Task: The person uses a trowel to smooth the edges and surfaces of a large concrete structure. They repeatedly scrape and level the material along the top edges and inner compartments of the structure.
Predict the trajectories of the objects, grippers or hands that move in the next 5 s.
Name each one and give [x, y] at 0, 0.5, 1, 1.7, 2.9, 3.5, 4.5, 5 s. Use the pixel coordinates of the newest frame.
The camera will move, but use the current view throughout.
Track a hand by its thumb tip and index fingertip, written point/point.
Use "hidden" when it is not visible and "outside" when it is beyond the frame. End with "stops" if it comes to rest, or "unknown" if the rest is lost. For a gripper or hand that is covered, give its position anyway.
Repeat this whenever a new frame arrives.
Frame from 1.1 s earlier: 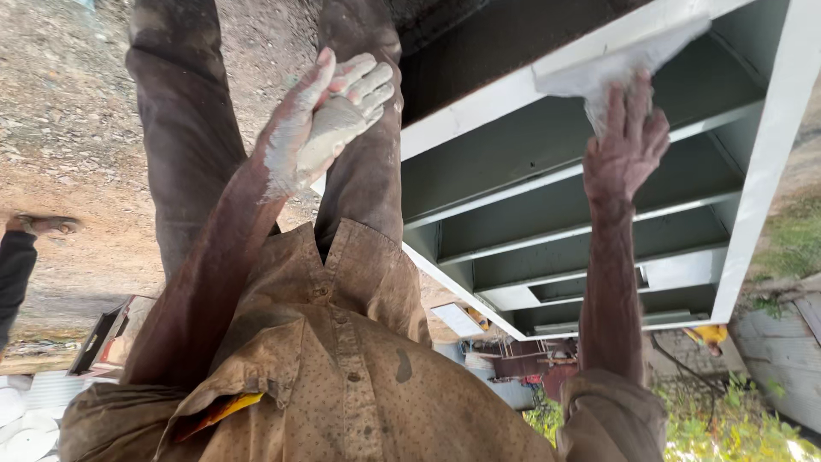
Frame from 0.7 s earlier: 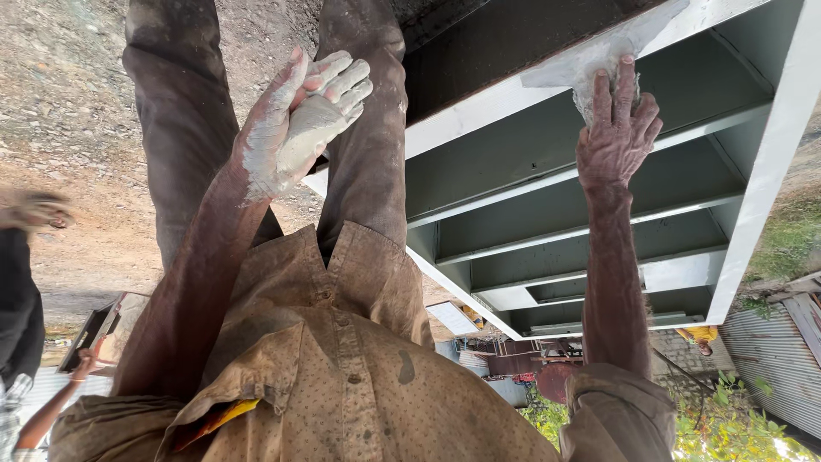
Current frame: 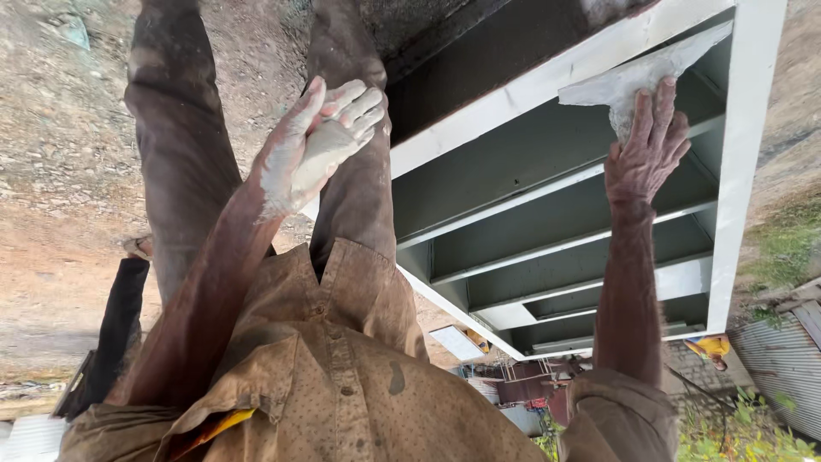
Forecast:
wide putty-coated trowel: [641, 80] [622, 98] [628, 75] [631, 51] [627, 89] [677, 54] [667, 60] [681, 25]
lump of pale putty: [326, 150] [341, 151] [341, 146] [342, 141] [347, 138] [373, 141] [389, 149] [387, 149]
left hand: [310, 84]/[359, 95] [331, 85]/[363, 103] [330, 86]/[345, 128] [331, 72]/[353, 107] [335, 70]/[345, 113] [368, 74]/[406, 83] [388, 87]/[421, 99] [383, 87]/[418, 98]
right hand: [630, 146]/[645, 98] [620, 148]/[624, 107] [624, 139]/[635, 92] [626, 112]/[643, 56] [629, 148]/[628, 109] [656, 116]/[688, 64] [654, 126]/[676, 79] [679, 96]/[697, 38]

